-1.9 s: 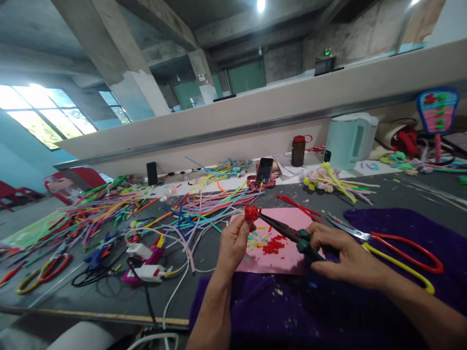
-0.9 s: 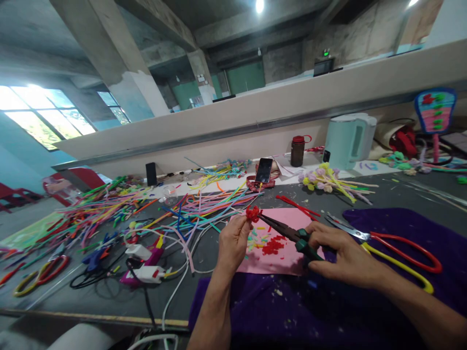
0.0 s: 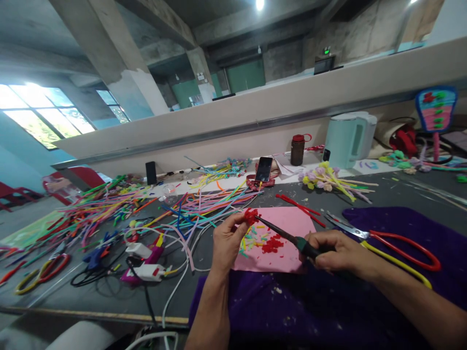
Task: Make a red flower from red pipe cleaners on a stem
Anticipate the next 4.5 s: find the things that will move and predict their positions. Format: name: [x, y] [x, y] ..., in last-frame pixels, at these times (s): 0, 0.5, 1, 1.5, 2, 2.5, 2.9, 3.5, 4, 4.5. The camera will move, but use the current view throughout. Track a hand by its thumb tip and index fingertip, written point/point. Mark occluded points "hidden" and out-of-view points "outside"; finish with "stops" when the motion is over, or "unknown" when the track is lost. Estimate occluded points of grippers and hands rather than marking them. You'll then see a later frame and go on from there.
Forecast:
left hand: [249, 224]/[250, 217] [248, 221]/[249, 213] [247, 221]/[252, 216] [248, 221]/[254, 218] [246, 221]/[253, 216] [250, 223]/[257, 221] [250, 224]/[256, 225] [250, 223]/[256, 221] [249, 223]/[256, 217] [249, 224]/[256, 221]

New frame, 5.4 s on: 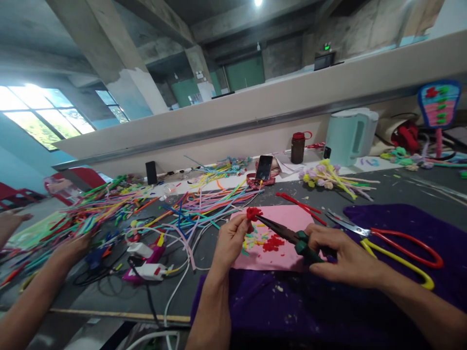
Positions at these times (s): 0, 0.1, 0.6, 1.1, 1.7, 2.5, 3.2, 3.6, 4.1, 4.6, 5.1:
left hand: [249, 221]/[254, 228] [250, 221]/[255, 227] [250, 221]/[255, 228] [251, 223]/[257, 221] [251, 224]/[257, 223] [250, 223]/[256, 220] [248, 221]/[252, 213] stops

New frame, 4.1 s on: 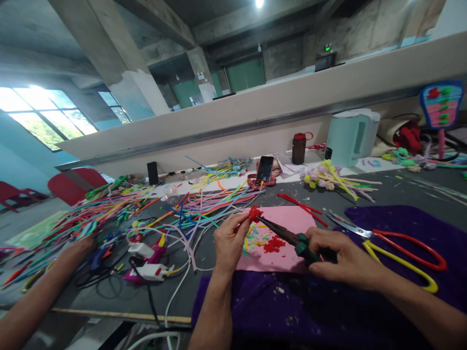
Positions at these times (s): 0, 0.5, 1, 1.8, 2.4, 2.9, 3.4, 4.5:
right hand: [312, 268]/[322, 265] [317, 260]/[321, 266] [320, 259]/[323, 264] [325, 283]/[317, 266] [320, 274]/[309, 265] [320, 273]/[311, 265] [319, 275]/[311, 266] [316, 271]/[309, 263]

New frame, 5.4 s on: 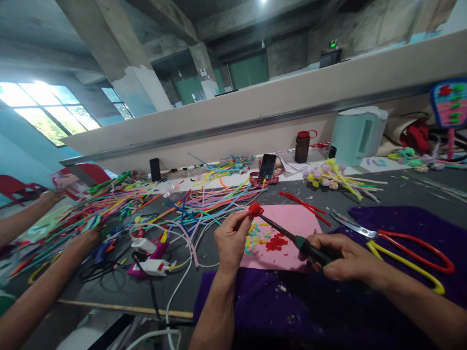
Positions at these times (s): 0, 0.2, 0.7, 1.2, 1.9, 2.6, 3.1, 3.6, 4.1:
left hand: [250, 219]/[251, 213] [251, 219]/[252, 213] [249, 216]/[250, 214] [253, 219]/[254, 220] [253, 220]/[255, 222] [254, 219]/[256, 221] [254, 219]/[257, 219] [252, 218]/[253, 221] [249, 217]/[253, 223]
right hand: [326, 272]/[317, 266] [328, 268]/[318, 264] [324, 282]/[321, 268] [322, 278]/[319, 268] [323, 274]/[321, 266] [323, 275]/[320, 267] [331, 254]/[318, 258] [321, 280]/[322, 271] [325, 281]/[322, 268]

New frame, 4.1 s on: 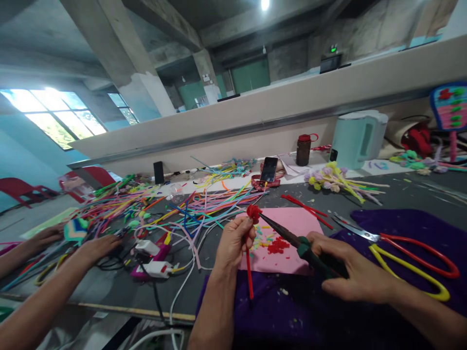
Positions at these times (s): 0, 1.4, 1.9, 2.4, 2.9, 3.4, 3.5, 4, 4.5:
red pipe cleaner flower on a stem: [253, 214] [258, 215] [257, 215] [255, 215] [256, 215] [264, 202] [269, 205] [276, 213] [274, 207]
green-handled long-nose pliers: [304, 248] [303, 248] [301, 249] [310, 242] [311, 234] [330, 220] [335, 210] [355, 198] [320, 218]
left hand: [252, 220]/[255, 226] [256, 222]/[256, 228] [255, 222]/[256, 227] [253, 221]/[255, 226] [254, 221]/[255, 226] [264, 209]/[266, 213] [268, 212]/[270, 217] [276, 217]/[279, 222] [272, 212]/[273, 218]
right hand: [327, 284]/[323, 270] [327, 282]/[322, 270] [324, 283]/[323, 272] [335, 285]/[328, 265] [329, 272]/[325, 257] [335, 253]/[334, 242] [337, 244]/[333, 233] [344, 222]/[344, 213] [323, 239]/[330, 237]

